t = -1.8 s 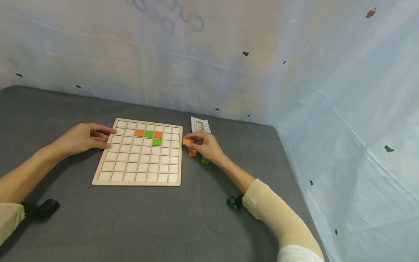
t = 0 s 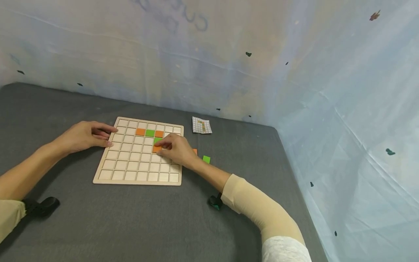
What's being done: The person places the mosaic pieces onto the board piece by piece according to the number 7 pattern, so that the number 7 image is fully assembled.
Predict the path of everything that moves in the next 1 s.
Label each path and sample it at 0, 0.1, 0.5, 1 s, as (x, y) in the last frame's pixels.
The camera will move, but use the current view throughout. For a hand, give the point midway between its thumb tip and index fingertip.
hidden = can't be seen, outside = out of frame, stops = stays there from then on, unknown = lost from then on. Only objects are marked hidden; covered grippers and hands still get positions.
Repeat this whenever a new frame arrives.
right hand: (152, 150) (152, 150) (153, 149) (164, 146)

